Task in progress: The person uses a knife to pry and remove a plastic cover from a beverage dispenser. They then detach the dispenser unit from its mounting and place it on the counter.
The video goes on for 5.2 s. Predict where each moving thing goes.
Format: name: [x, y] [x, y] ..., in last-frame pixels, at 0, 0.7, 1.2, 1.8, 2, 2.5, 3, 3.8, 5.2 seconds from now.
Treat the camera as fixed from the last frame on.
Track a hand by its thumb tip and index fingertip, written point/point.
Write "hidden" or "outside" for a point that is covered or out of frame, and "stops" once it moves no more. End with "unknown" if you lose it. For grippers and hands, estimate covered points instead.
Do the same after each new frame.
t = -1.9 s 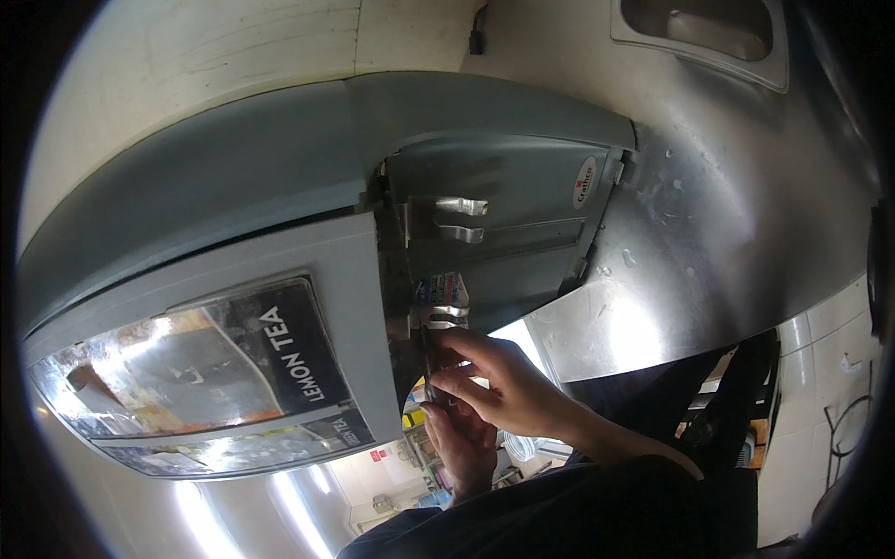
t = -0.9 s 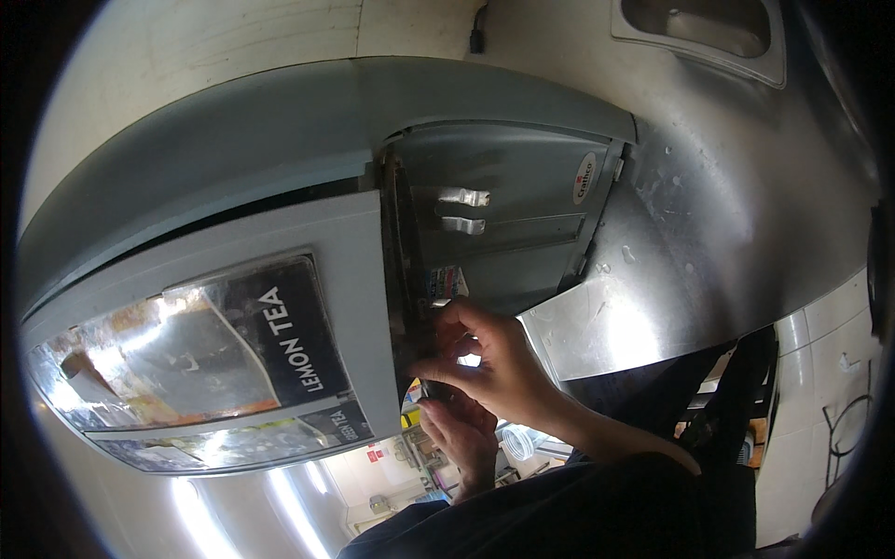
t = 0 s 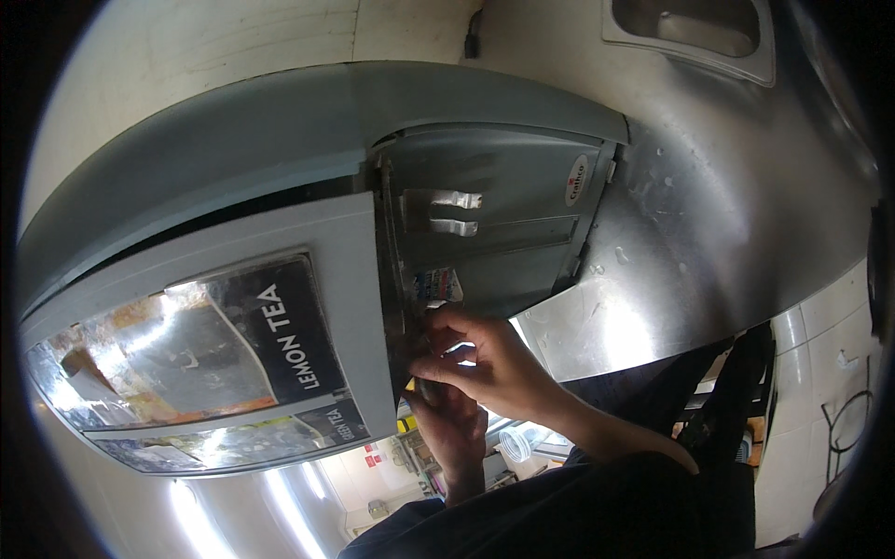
kitchen knife with dark handle: [406, 286] [440, 288] [516, 278] [580, 278] [648, 268] [750, 242] [760, 233] [823, 174] [807, 180]
left hand: [429, 392]/[428, 364] [432, 385]/[476, 339] [427, 230]/[456, 173] [392, 211]/[391, 174] [366, 220]/[372, 183] [373, 212]/[374, 194] [369, 195]/[377, 208] [389, 197]/[399, 218] [397, 180]/[430, 175]
right hand: [416, 368]/[418, 344] [458, 356]/[463, 341] [553, 330]/[566, 334] [645, 322]/[652, 323] [721, 316]/[705, 319] [809, 313]/[779, 325] [807, 300]/[775, 306] [859, 240]/[827, 262] [841, 230]/[811, 259]

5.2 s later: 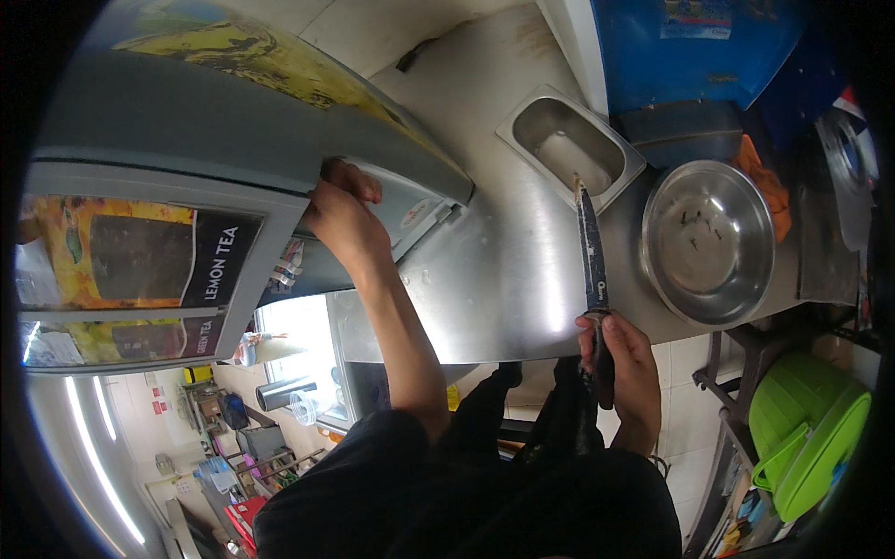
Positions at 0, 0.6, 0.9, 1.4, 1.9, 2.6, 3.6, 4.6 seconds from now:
kitchen knife with dark handle: [594, 279] [602, 279] [600, 275] [604, 280] [590, 273] [590, 271] [591, 273] [732, 383]
left hand: [321, 162]/[344, 169] [315, 167]/[320, 185] [324, 167]/[330, 185] [319, 158]/[347, 170] [330, 172]/[344, 169] [311, 174]/[326, 164] [305, 175]/[337, 159] [661, 273]/[658, 264]
right hand: [609, 316]/[579, 324] [615, 314]/[587, 323] [615, 311]/[585, 318] [616, 312]/[587, 321] [603, 305]/[575, 314] [602, 298]/[579, 306] [603, 302]/[579, 312] [708, 427]/[690, 402]

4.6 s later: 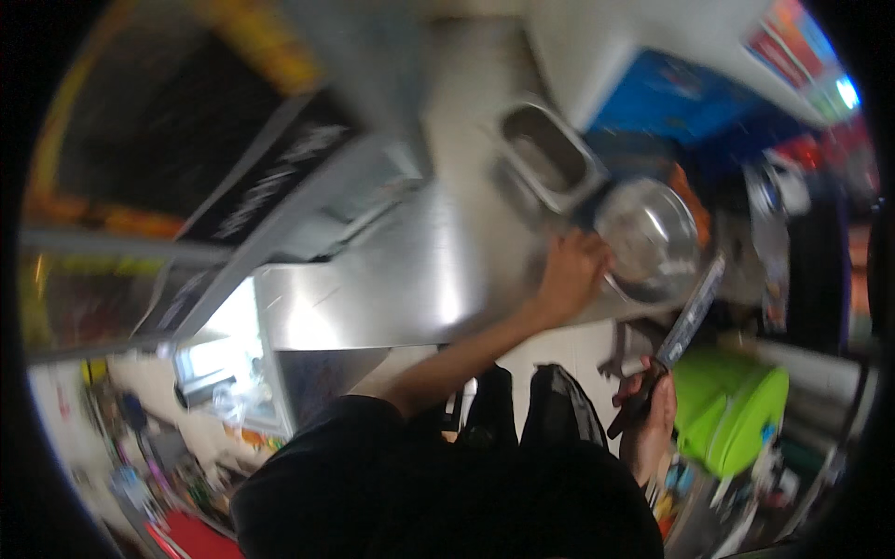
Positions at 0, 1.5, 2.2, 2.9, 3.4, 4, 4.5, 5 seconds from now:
kitchen knife with dark handle: [678, 340] [305, 210] [331, 174] [352, 154] [368, 145] [368, 141] [353, 151] [321, 184]
left hand: [604, 261]/[601, 254] [338, 225]/[346, 207] [330, 224]/[337, 184] [311, 196]/[316, 169] [319, 182]/[322, 157] [325, 170]/[330, 146] [318, 184]/[340, 151] [321, 202]/[337, 154]
right hand: [666, 373]/[643, 359] [350, 216]/[340, 196] [354, 185]/[329, 167] [391, 131]/[386, 110] [402, 128]/[384, 115] [400, 123]/[395, 86] [419, 130]/[405, 107] [419, 146]/[399, 109]

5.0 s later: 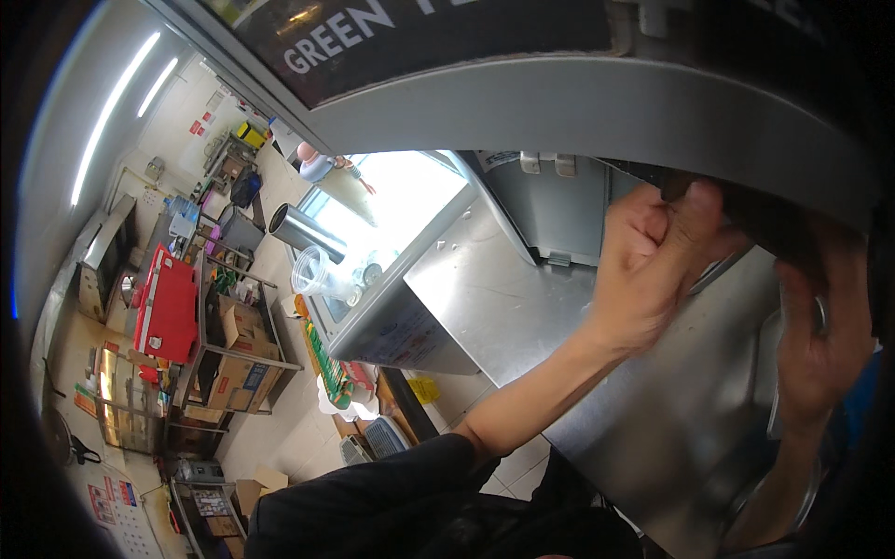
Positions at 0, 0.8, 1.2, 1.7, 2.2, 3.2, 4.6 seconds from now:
kitchen knife with dark handle: [678, 186] [751, 198] [756, 201] [696, 180] [702, 176] [676, 171] [682, 171]
left hand: [698, 203]/[733, 173] [705, 179]/[729, 168] [711, 181]/[728, 163] [730, 196]/[740, 167] [729, 177]/[740, 166] [721, 200]/[729, 168] [736, 195]/[759, 176]
right hand: [790, 259]/[803, 199] [791, 241]/[793, 195] [801, 238]/[798, 193] [812, 250]/[807, 220] [782, 251]/[794, 205] [813, 249]/[796, 220] [812, 248]/[804, 219]

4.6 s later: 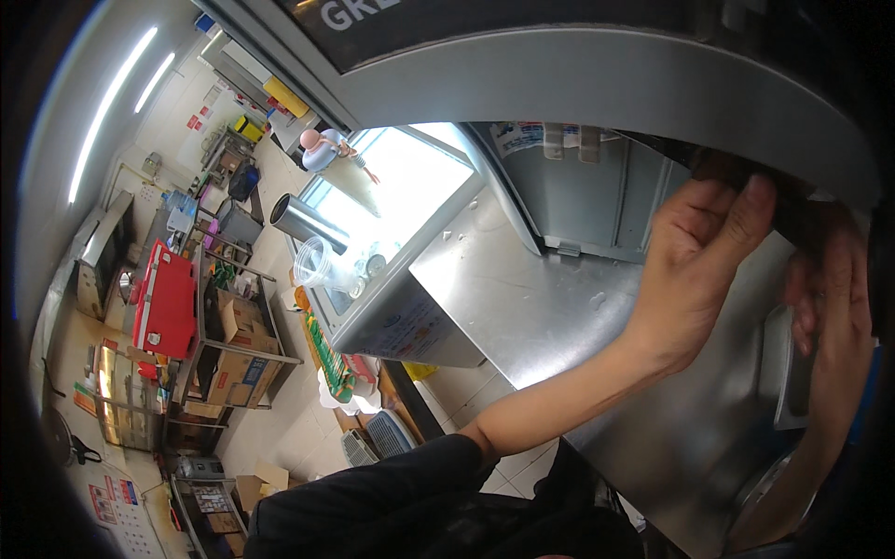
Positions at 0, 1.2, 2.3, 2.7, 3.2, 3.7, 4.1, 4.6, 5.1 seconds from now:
kitchen knife with dark handle: [699, 161] [713, 166] [736, 184] [740, 183] [744, 190] hidden hidden hidden [685, 409]
left hand: [758, 184]/[776, 168] [755, 209]/[752, 199] [442, 135]/[496, 106] [441, 113]/[474, 98] [416, 101]/[469, 86] [550, 192]/[565, 189] [749, 513]/[755, 506] [756, 466]/[755, 462] [398, 215]/[408, 209]
right hand: [822, 240]/[812, 213] [826, 242]/[827, 195] [797, 244]/[801, 212] [807, 257]/[819, 207] [812, 281]/[825, 227] unknown

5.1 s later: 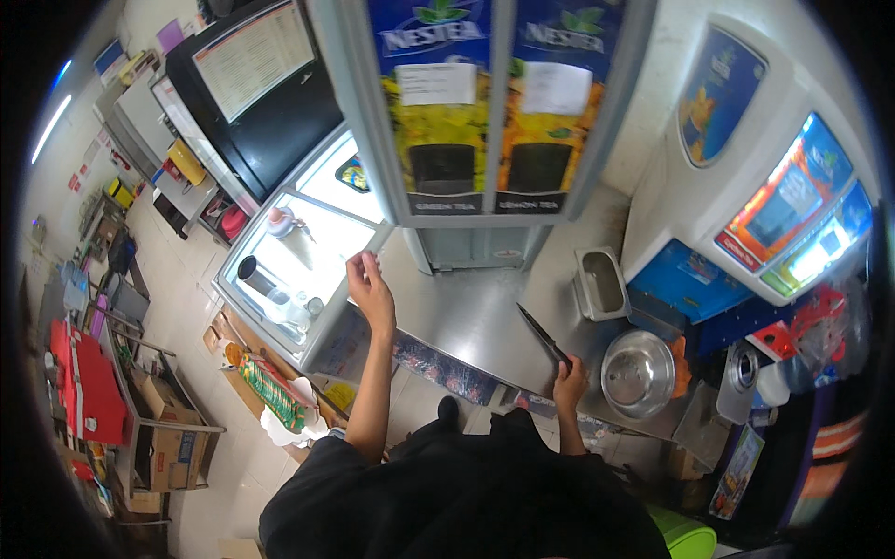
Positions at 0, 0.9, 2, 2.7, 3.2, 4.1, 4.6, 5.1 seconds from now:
grey dispenser side cover with lemon tea graphic: [350, 98] [382, 123] [434, 139] [438, 137] [483, 143] [470, 147] stops
left hand: [376, 258]/[375, 256] [398, 229]/[379, 199] [379, 223]/[355, 195] [405, 233]/[376, 198] [392, 249]/[390, 243] [397, 249]/[398, 245] stops
right hand: [563, 363]/[573, 356] [558, 228]/[564, 214] [420, 277]/[424, 271] [423, 262]/[433, 255] [430, 272]/[439, 260] unknown

